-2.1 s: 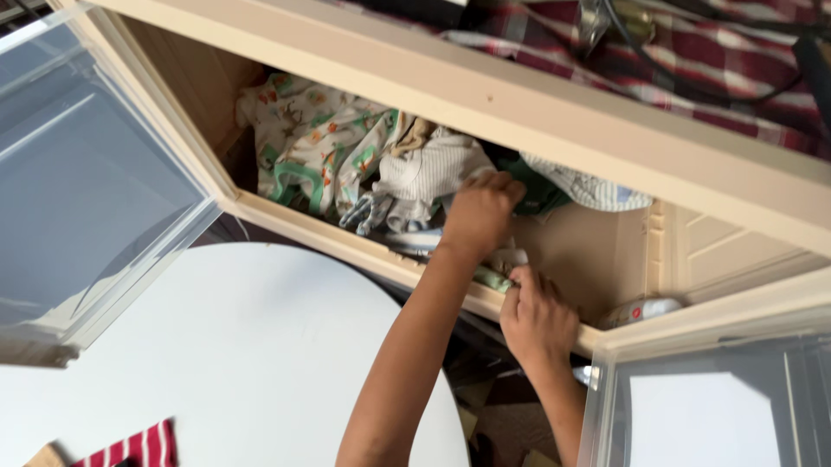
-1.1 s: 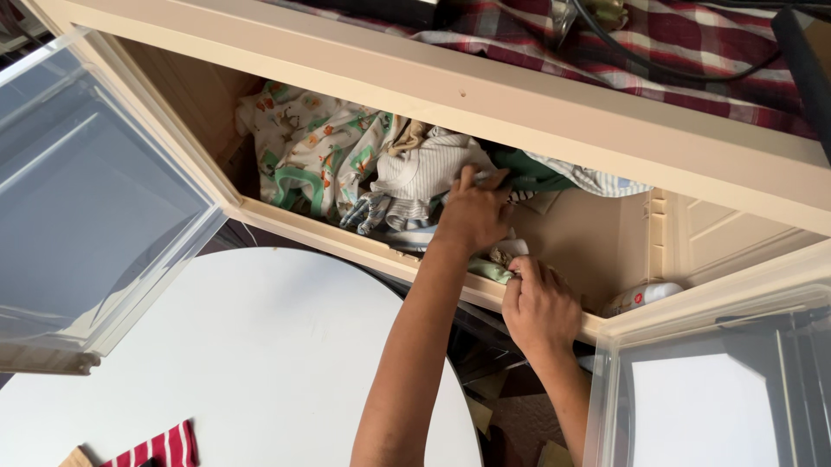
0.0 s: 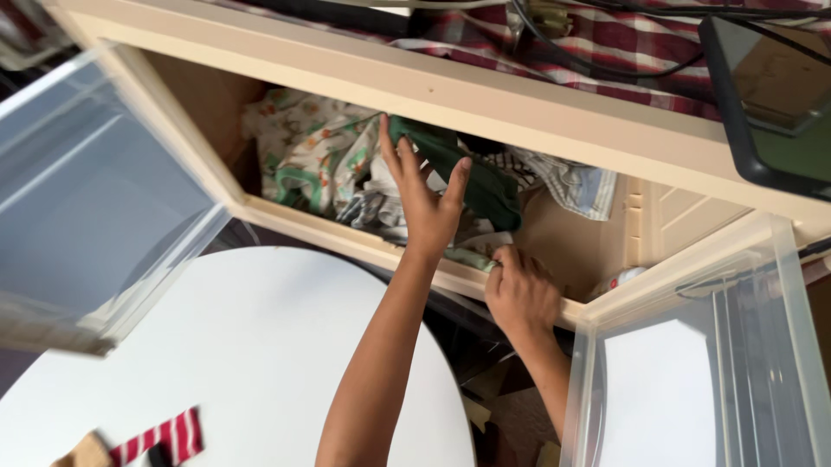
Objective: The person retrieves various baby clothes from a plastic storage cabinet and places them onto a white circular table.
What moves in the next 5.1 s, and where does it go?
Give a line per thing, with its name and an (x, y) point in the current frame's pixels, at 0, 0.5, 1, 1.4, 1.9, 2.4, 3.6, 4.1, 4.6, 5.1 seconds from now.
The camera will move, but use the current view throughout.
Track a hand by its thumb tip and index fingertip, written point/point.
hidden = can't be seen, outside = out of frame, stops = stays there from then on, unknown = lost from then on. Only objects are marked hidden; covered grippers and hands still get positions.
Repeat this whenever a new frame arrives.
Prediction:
dark green baby shirt: (473, 176) (318, 354) outside outside outside outside hidden hidden hidden hidden
left hand: (461, 156)/(410, 118) (290, 327)/(290, 303) outside outside outside outside (464, 214)/(463, 201) (474, 223)/(461, 230) (470, 226)/(459, 226) (466, 224)/(455, 222)
right hand: (504, 259)/(500, 257) (447, 331)/(440, 329) outside/(307, 449) outside outside/(209, 466) outside (491, 265)/(495, 256) (485, 257)/(489, 256) (489, 258)/(492, 253) (520, 279)/(486, 252)

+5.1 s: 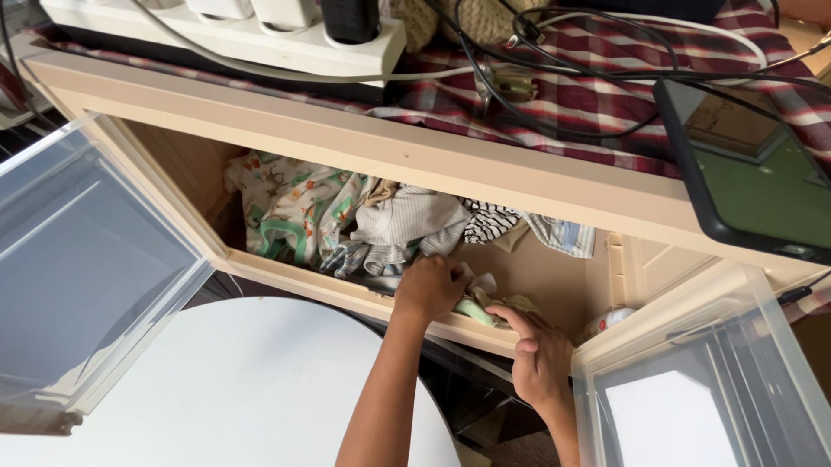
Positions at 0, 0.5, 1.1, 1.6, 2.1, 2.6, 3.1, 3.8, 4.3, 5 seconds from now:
black-and-white striped baby garment: (488, 222) (488, 222) (488, 222) (488, 222) (488, 222) (488, 222) (496, 260) (495, 266) (501, 271) (509, 269)
left hand: (470, 276)/(458, 273) (468, 280)/(457, 278) (447, 243)/(445, 222) (481, 267)/(480, 240) (488, 272)/(488, 250) (485, 276)/(475, 266) (487, 284)/(483, 292) (470, 270)/(473, 268) (471, 263)/(487, 263) (466, 253)/(474, 252)
right hand: (527, 339)/(491, 307) (480, 308)/(494, 322) (489, 308)/(501, 309) (501, 313)/(506, 333) (500, 310)/(506, 328) (498, 309)/(505, 327) (499, 316)/(506, 319) (499, 320)/(529, 273) (499, 324)/(501, 293) (499, 319)/(530, 288)

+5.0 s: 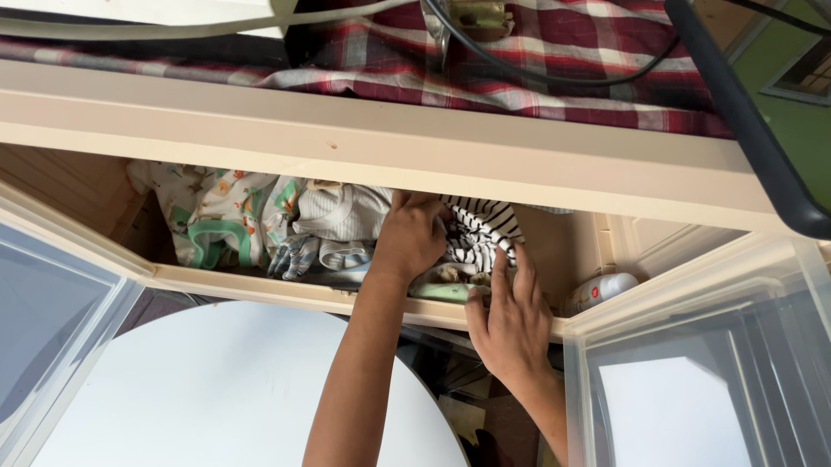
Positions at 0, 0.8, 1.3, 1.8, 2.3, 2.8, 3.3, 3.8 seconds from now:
black-and-white striped baby garment: (482, 233) (490, 239) (491, 231) (468, 224) (478, 216) (318, 289) outside outside
left hand: (434, 222)/(443, 219) (447, 219)/(443, 213) (468, 243)/(462, 230) (403, 182)/(403, 186) (391, 178)/(388, 155) (247, 276)/(230, 249) outside outside
right hand: (477, 290)/(506, 252) (478, 288)/(515, 250) (480, 283)/(511, 243) (473, 286)/(508, 247) (473, 282)/(523, 242) (466, 360)/(471, 327) outside outside

